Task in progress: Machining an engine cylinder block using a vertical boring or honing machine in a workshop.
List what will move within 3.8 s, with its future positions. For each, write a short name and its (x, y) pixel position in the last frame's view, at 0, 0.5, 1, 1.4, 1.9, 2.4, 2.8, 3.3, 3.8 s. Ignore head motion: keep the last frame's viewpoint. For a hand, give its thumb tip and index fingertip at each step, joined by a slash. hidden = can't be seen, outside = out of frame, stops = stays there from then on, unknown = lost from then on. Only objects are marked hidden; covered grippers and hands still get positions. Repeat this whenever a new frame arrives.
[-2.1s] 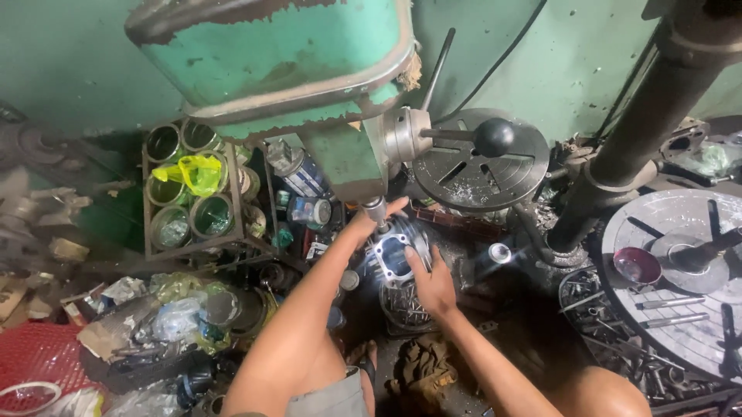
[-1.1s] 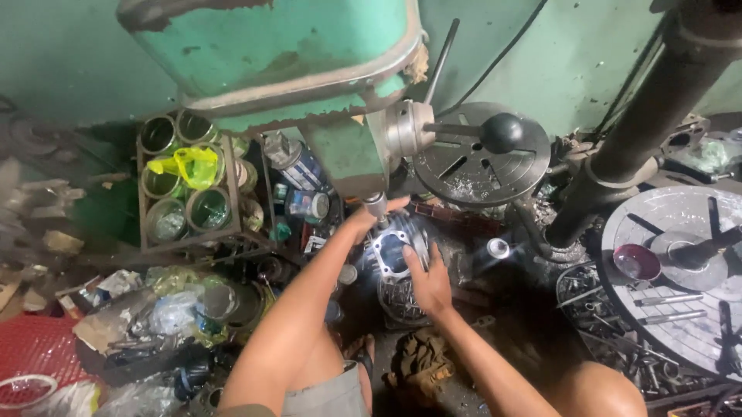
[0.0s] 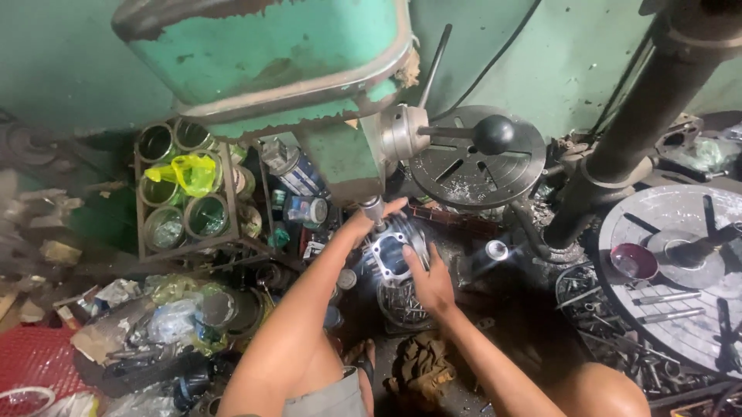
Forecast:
left hand: (413, 197)/(397, 204) (406, 196)/(394, 204) (392, 203)/(385, 205) (398, 207)/(388, 205) (398, 203)/(387, 202) (384, 207)/(377, 216) (396, 200)/(383, 201) (402, 203)/(388, 210) (389, 206)/(391, 216)
right hand: (394, 240)/(426, 241) (397, 246)/(428, 246) (401, 244)/(428, 245) (394, 242)/(423, 243) (392, 239)/(425, 241) (400, 242)/(429, 243) (395, 237)/(426, 237) (395, 243)/(423, 241) (403, 250)/(405, 242)

